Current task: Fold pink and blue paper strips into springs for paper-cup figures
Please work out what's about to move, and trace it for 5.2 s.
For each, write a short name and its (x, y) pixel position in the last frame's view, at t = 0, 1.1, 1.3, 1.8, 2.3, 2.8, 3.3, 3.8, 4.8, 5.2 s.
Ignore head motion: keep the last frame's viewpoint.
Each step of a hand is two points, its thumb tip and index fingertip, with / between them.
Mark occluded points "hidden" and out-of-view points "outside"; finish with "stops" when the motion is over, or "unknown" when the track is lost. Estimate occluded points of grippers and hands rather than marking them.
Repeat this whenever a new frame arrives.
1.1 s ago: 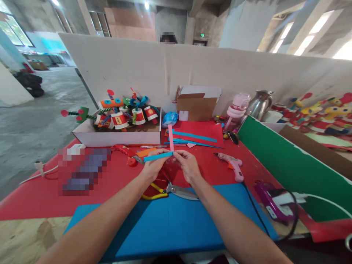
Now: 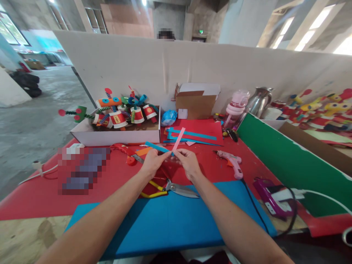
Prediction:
right hand: (173, 150)/(172, 152) (173, 151)/(175, 153) (173, 150)/(175, 152) (171, 152)/(174, 154) (172, 151)/(175, 153) (172, 151)/(172, 152) (172, 151)/(172, 156) (181, 145)/(181, 149) (174, 150)/(173, 152) (172, 150)/(171, 151)

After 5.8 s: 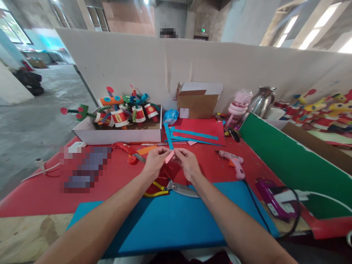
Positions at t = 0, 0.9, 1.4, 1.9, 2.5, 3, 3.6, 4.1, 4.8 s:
left hand: (175, 151)/(172, 154) (176, 151)/(174, 155) (176, 153)/(175, 155) (169, 157)/(172, 154) (175, 152)/(171, 156) (175, 150)/(171, 154) (174, 149)/(171, 154) (175, 152)/(173, 156) (176, 153)/(174, 157)

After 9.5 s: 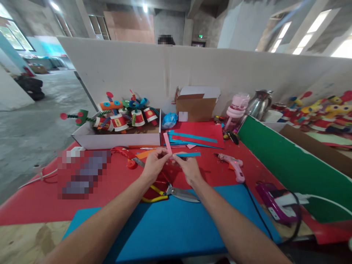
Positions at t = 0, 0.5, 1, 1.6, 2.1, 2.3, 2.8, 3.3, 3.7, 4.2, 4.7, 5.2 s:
joined pink and blue paper strips: (171, 154) (172, 154) (146, 136) (157, 142) (161, 145) (161, 145) (171, 152) (172, 152) (173, 153) (171, 153) (167, 150) (165, 149)
left hand: (174, 153)/(171, 155) (175, 154)/(173, 157) (150, 134)/(146, 137) (161, 142)/(157, 144) (164, 147)/(161, 149) (163, 145)/(160, 147) (174, 151)/(170, 156) (176, 153)/(172, 156) (175, 153)/(171, 155) (175, 154)/(170, 154) (169, 150)/(164, 152) (167, 150)/(163, 152)
right hand: (173, 155)/(173, 156) (174, 153)/(174, 156) (157, 176)/(160, 179) (160, 174)/(162, 178) (161, 173)/(164, 178) (161, 174)/(164, 178) (174, 153)/(175, 154) (174, 153)/(174, 157) (175, 153)/(176, 155) (176, 151)/(176, 153) (188, 144)/(187, 143) (192, 143)/(190, 141)

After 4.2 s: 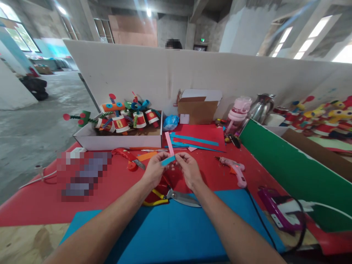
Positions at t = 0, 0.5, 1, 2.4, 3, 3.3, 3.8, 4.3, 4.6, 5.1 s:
joined pink and blue paper strips: (172, 156) (168, 153) (166, 152) (172, 155) stops
left hand: (176, 157)/(171, 157) (170, 153)/(165, 155) (168, 153)/(164, 155) (175, 155)/(170, 158) (175, 157)/(172, 158) (175, 157)/(172, 159) (175, 158)/(174, 157) (175, 157)/(172, 160) stops
right hand: (177, 154)/(177, 156) (190, 147)/(188, 146) (194, 146)/(191, 145) (175, 157)/(175, 158) (174, 157)/(176, 159) (174, 156)/(175, 157) (177, 154)/(176, 156) (174, 156)/(174, 159) stops

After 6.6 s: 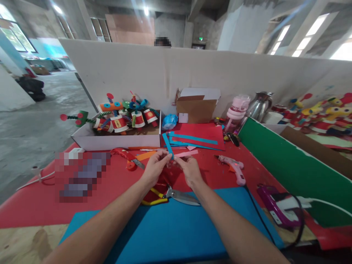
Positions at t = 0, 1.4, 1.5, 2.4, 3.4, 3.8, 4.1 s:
right hand: (173, 156)/(173, 159) (173, 156)/(174, 157) (173, 156)/(174, 157) (173, 155)/(173, 157) (194, 142)/(193, 143) (175, 155)/(176, 154) (197, 142)/(197, 145)

